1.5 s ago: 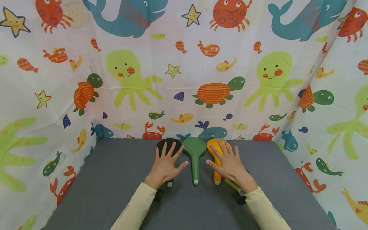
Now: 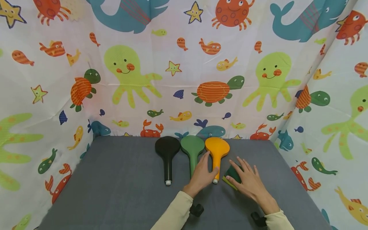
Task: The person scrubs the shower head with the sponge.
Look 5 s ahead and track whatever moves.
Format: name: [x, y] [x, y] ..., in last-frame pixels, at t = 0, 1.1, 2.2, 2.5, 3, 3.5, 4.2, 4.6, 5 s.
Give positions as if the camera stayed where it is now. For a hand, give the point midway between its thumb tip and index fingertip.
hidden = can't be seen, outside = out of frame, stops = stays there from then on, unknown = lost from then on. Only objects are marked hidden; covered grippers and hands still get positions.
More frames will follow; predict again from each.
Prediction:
orange shower head: [217, 153] [217, 153] [217, 155] [219, 152] [220, 150] [216, 148] [210, 147] [209, 147] [207, 146]
left hand: [214, 158] [217, 166] [217, 167] [218, 165] [218, 165] [212, 164] [204, 165] [202, 166] [200, 166]

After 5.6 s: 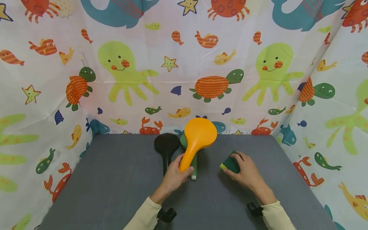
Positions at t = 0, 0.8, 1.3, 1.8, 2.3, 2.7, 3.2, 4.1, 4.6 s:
green and yellow sponge: [231, 164] [222, 152] [207, 152] [210, 149] [209, 148] [202, 153] [208, 152] stops
left hand: [192, 160] [189, 162] [189, 164] [188, 165] [187, 164] [187, 164] [185, 166] stops
right hand: [228, 163] [219, 155] [204, 156] [206, 152] [206, 152] [200, 156] [205, 155] [206, 156] [205, 159]

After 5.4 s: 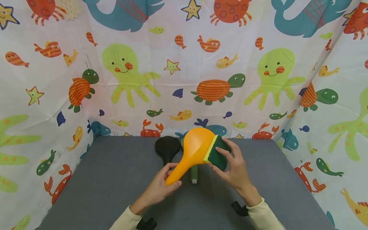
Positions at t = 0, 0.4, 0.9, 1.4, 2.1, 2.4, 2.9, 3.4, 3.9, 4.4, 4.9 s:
green and yellow sponge: [217, 153] [211, 157] [217, 155] [219, 152] [210, 157] [215, 154] [218, 153] [210, 157] [215, 153] [218, 149] [209, 155]
right hand: [214, 156] [207, 162] [212, 159] [216, 155] [207, 163] [211, 158] [215, 156] [207, 162] [211, 157] [213, 153] [206, 160]

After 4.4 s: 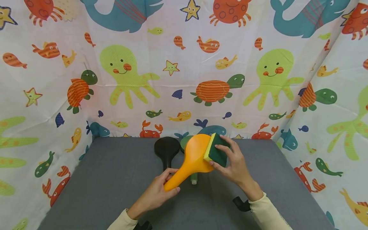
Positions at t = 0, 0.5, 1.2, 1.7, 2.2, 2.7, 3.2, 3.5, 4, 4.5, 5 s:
orange shower head: [194, 157] [193, 155] [193, 157] [196, 161] [195, 162] [193, 165] [194, 166] [191, 167] [190, 151] [192, 146] [189, 145]
green and yellow sponge: [217, 150] [209, 155] [210, 155] [214, 148] [210, 150] [204, 154] [204, 147] [200, 149] [200, 153] [207, 151] [214, 147]
left hand: [182, 180] [183, 177] [184, 179] [185, 181] [186, 181] [187, 180] [188, 181] [187, 178] [187, 173] [185, 171] [181, 169]
right hand: [213, 154] [206, 161] [207, 160] [211, 153] [206, 155] [199, 159] [200, 152] [196, 155] [196, 158] [204, 155] [211, 152]

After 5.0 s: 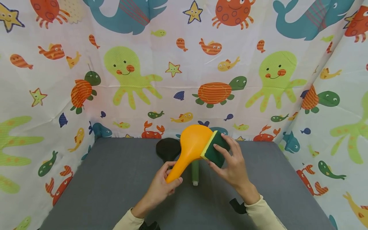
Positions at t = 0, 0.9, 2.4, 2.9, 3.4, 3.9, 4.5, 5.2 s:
orange shower head: [191, 146] [190, 145] [191, 146] [192, 145] [191, 144] [192, 141] [190, 139] [190, 137]
green and yellow sponge: [216, 149] [207, 152] [206, 157] [212, 151] [209, 151] [204, 155] [197, 162] [193, 171]
left hand: [183, 170] [182, 167] [185, 167] [184, 168] [180, 161] [184, 164] [184, 160] [184, 157]
right hand: [212, 153] [205, 157] [203, 161] [209, 155] [206, 155] [201, 159] [194, 167] [189, 178]

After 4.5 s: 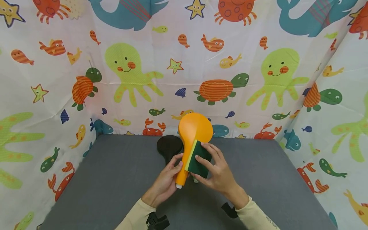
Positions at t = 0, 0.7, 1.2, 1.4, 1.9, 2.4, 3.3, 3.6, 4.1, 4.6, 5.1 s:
green and yellow sponge: [198, 159] [194, 168] [197, 163] [198, 160] [198, 159] [196, 166] [197, 166] [198, 164] [197, 168] [194, 172] [196, 168]
right hand: [196, 164] [191, 175] [193, 170] [195, 166] [195, 166] [191, 173] [194, 173] [195, 171] [193, 175] [192, 178] [193, 175]

